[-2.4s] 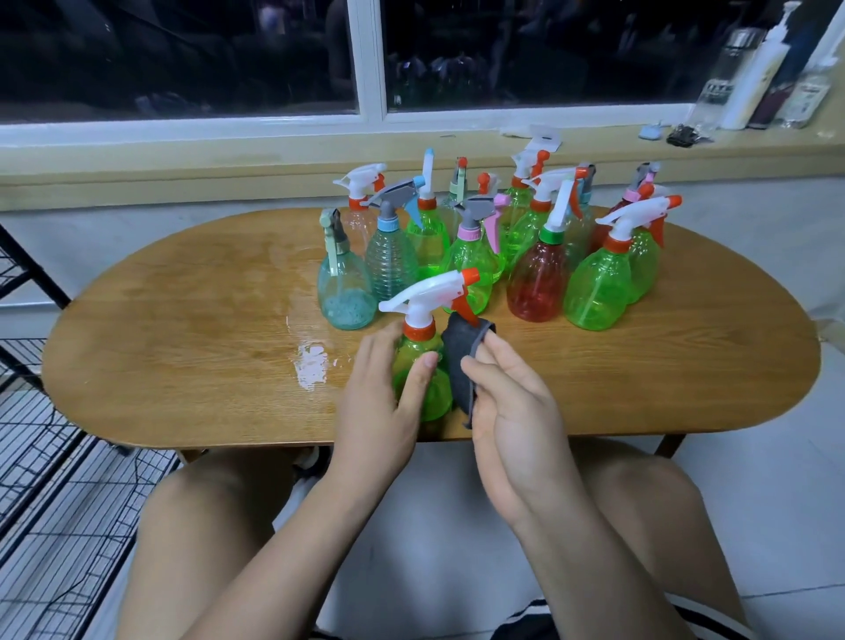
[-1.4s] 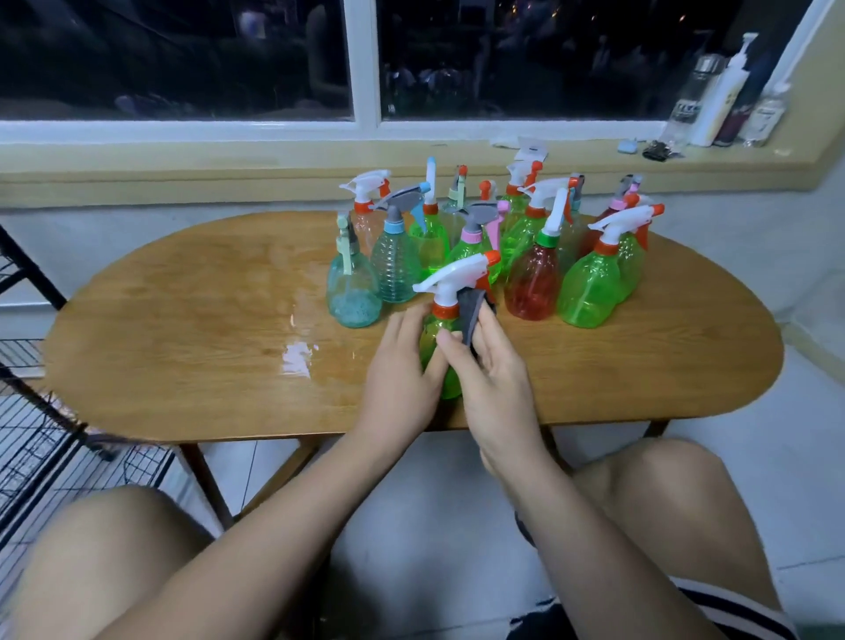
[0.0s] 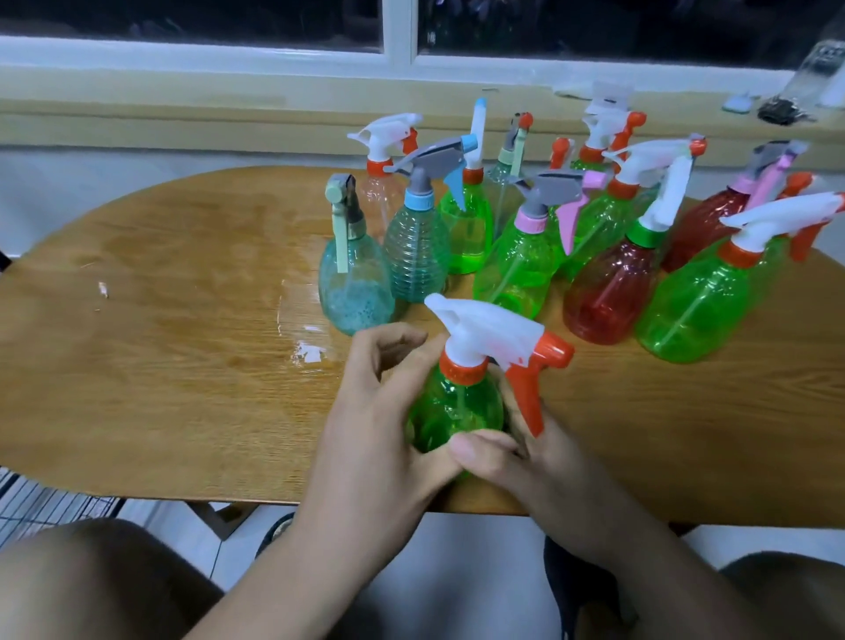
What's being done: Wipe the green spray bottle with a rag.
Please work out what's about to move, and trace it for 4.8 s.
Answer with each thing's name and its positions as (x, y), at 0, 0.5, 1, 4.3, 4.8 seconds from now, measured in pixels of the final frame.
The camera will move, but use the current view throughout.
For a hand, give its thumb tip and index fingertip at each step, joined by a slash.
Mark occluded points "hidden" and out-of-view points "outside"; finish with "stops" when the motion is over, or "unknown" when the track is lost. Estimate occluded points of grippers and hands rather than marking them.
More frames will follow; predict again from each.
left hand: (501, 434)/(466, 350) (477, 399)/(450, 316) (498, 401)/(463, 339) unknown
right hand: (448, 440)/(450, 344) (490, 372)/(475, 310) (488, 384)/(460, 379) unknown

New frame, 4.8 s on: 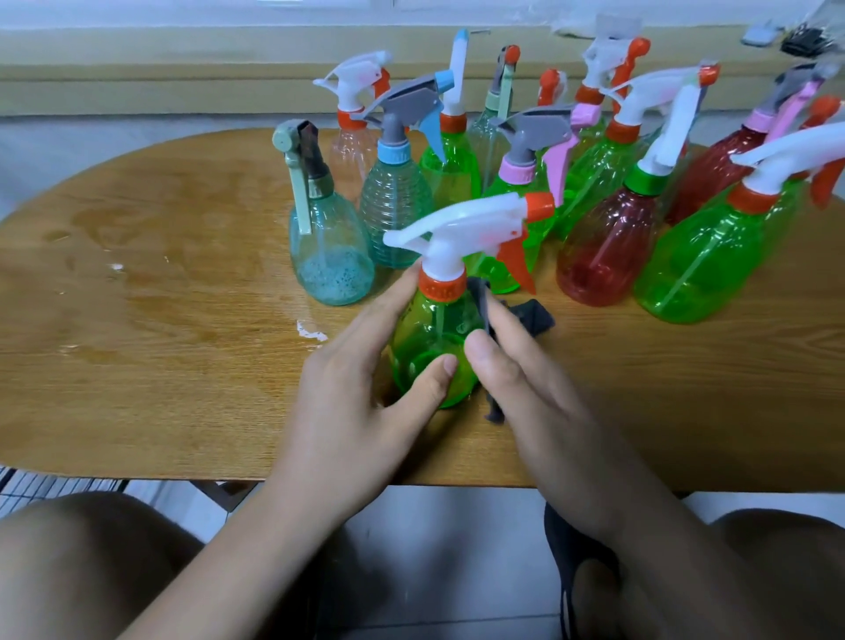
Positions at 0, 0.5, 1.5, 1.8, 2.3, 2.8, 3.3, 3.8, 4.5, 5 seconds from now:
green spray bottle with white and orange head: hidden (431, 346) (400, 323) (402, 314) (392, 313) (339, 296) (326, 316) (357, 329) (369, 334) (348, 344)
dark gray rag: hidden (524, 323) (478, 361) (470, 393) (463, 411) (469, 376) (458, 351) (695, 305) (705, 352) (705, 352)
large green spray bottle with white and orange head: (706, 256) (706, 256) (706, 256) (706, 256) (706, 256) (706, 256) (706, 256) (706, 256) (706, 256) (738, 252)

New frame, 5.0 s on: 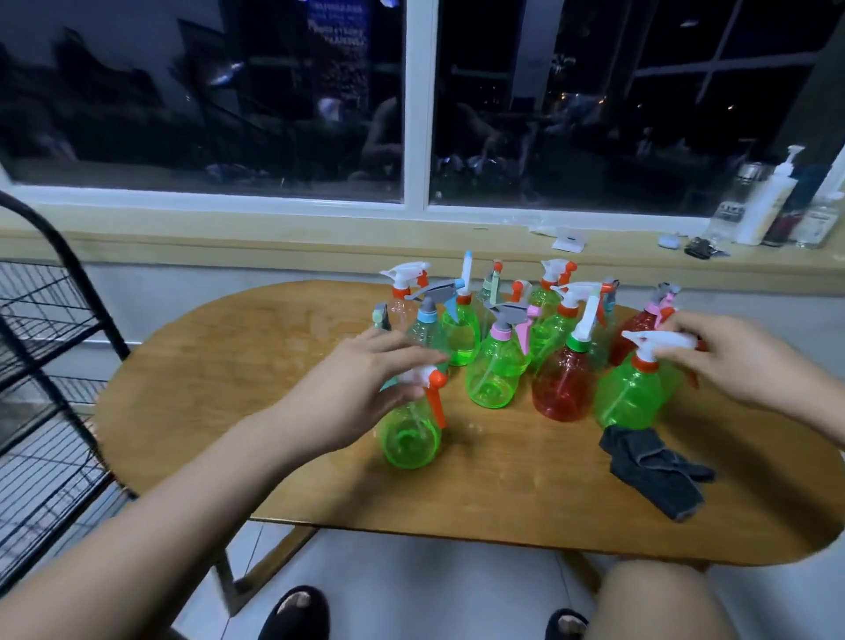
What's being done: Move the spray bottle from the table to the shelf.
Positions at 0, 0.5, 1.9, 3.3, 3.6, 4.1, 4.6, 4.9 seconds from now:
green spray bottle with white and orange head: (409, 425) (181, 406) outside outside stops
large green spray bottle with white and orange head: (631, 389) (445, 337) outside outside stops
teal spray bottle with mint trigger: (382, 321) (382, 321) (382, 321) (382, 321) (382, 321) (361, 359) (288, 346) (181, 328)
green spray bottle with gray and pink head: (495, 368) (495, 368) (495, 368) (495, 368) (495, 368) (495, 368) (488, 373) (421, 366)
left hand: (427, 394)/(444, 356) (171, 306)/(191, 299) outside (248, 267)/(257, 244) (343, 314)/(368, 282) (369, 329)/(371, 313) (277, 308)/(274, 297) (163, 280)/(167, 269)
right hand: (656, 350)/(667, 357) (432, 260)/(451, 248) outside (297, 215)/(305, 215) (402, 262)/(409, 260) (482, 296)/(489, 267) (488, 325)/(496, 302) (413, 295)/(418, 284)

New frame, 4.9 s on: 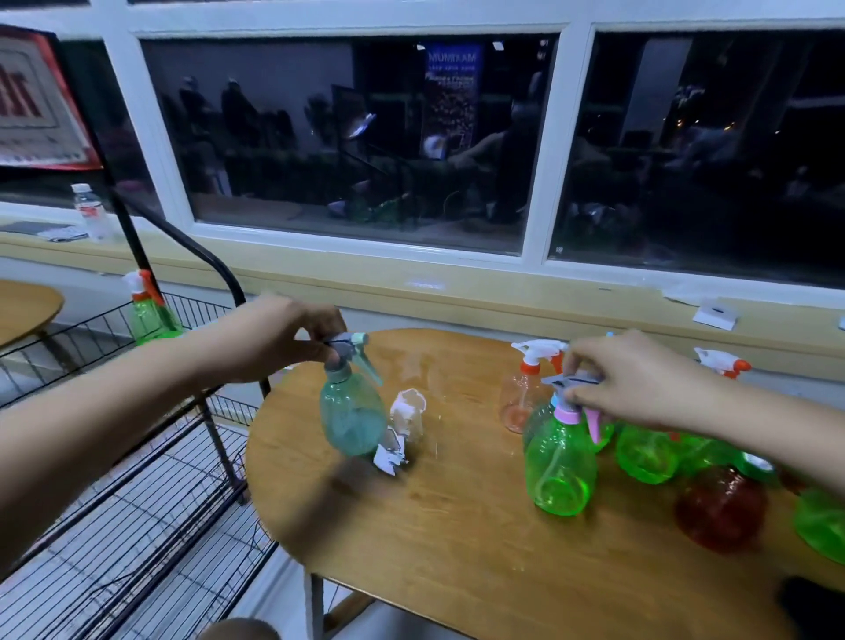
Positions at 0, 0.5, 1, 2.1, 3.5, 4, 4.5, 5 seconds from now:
teal spray bottle with mint trigger: (351, 410) (112, 323) (75, 325) (93, 342) stops
green spray bottle with gray and pink head: (560, 463) (292, 357) (125, 343) (140, 362) stops
clear pinkish spray bottle: (524, 396) (524, 396) (524, 396) (524, 396) (524, 396) (522, 395) (376, 363) (138, 309)
ribbed teal spray bottle with gray and blue head: (539, 425) (539, 425) hidden hidden (553, 431) (552, 426) (464, 394) (291, 318)
left hand: (338, 359)/(342, 350) (78, 259)/(80, 246) (57, 285)/(65, 273) (105, 281)/(123, 254) (475, 379)/(481, 367) (528, 366)/(534, 351) (377, 322)/(373, 316) (122, 261)/(117, 245)
right hand: (569, 396)/(575, 384) (292, 274)/(297, 269) (106, 273)/(114, 266) (145, 276)/(167, 277) (563, 390)/(582, 391) (559, 388)/(581, 385) (467, 347)/(478, 344) (290, 266)/(309, 266)

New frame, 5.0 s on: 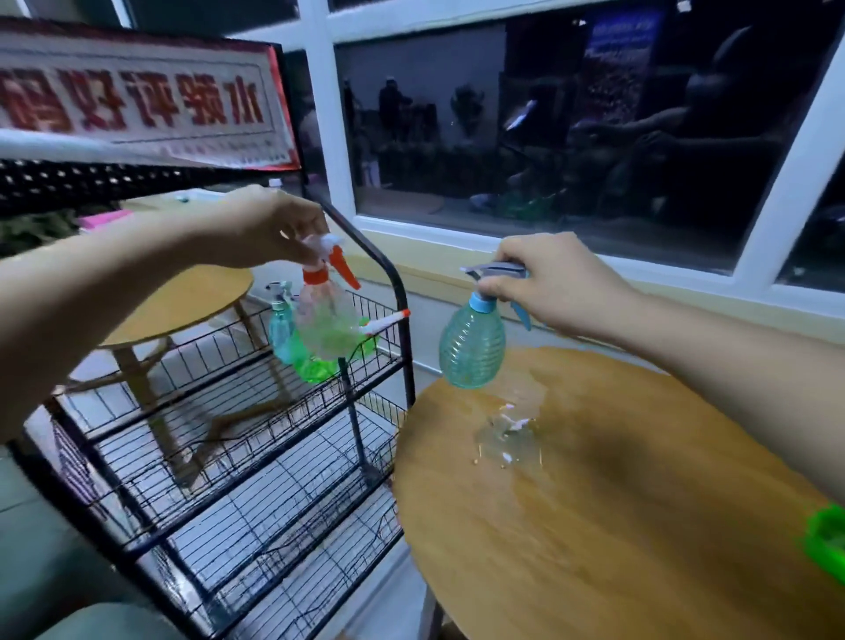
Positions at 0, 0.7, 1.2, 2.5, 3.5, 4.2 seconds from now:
large green spray bottle with white and orange head: (366, 337) (366, 337) (366, 337) (338, 312) (342, 294) (342, 294)
clear pinkish spray bottle: (326, 314) (315, 368) (316, 371) (316, 371) (323, 369) (335, 361)
ribbed teal spray bottle with gray and blue head: (471, 343) (414, 343) (422, 335) (357, 322) (370, 346) (370, 346)
left hand: (319, 266)/(318, 251) (308, 325)/(318, 314) (378, 315)/(383, 305) (329, 279)/(334, 274) (317, 297)/(321, 295) (333, 284)/(334, 273)
right hand: (481, 285)/(502, 287) (416, 289)/(430, 290) (424, 276)/(437, 281) (357, 273)/(366, 267) (330, 311)/(327, 304) (343, 303)/(347, 284)

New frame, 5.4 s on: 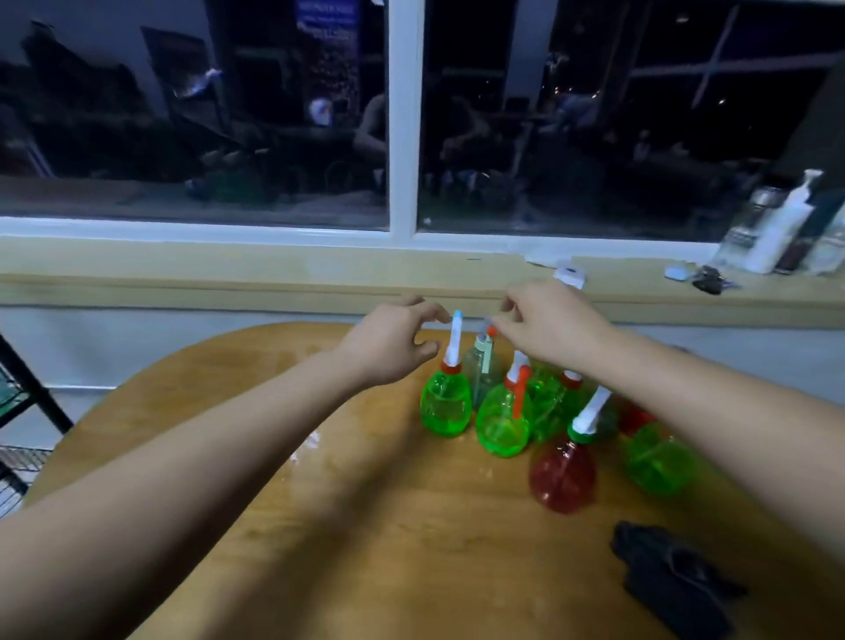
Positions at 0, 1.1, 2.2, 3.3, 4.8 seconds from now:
small green spray bottle with blue nozzle tip: (446, 399) (231, 431) outside outside hidden
green spray bottle with white and orange head: (504, 417) (358, 440) outside outside hidden
left hand: (440, 342)/(444, 319) (255, 354)/(245, 348) outside outside (472, 338)/(503, 321)
right hand: (495, 317)/(508, 320) (360, 360)/(368, 355) outside outside (569, 391)/(596, 380)

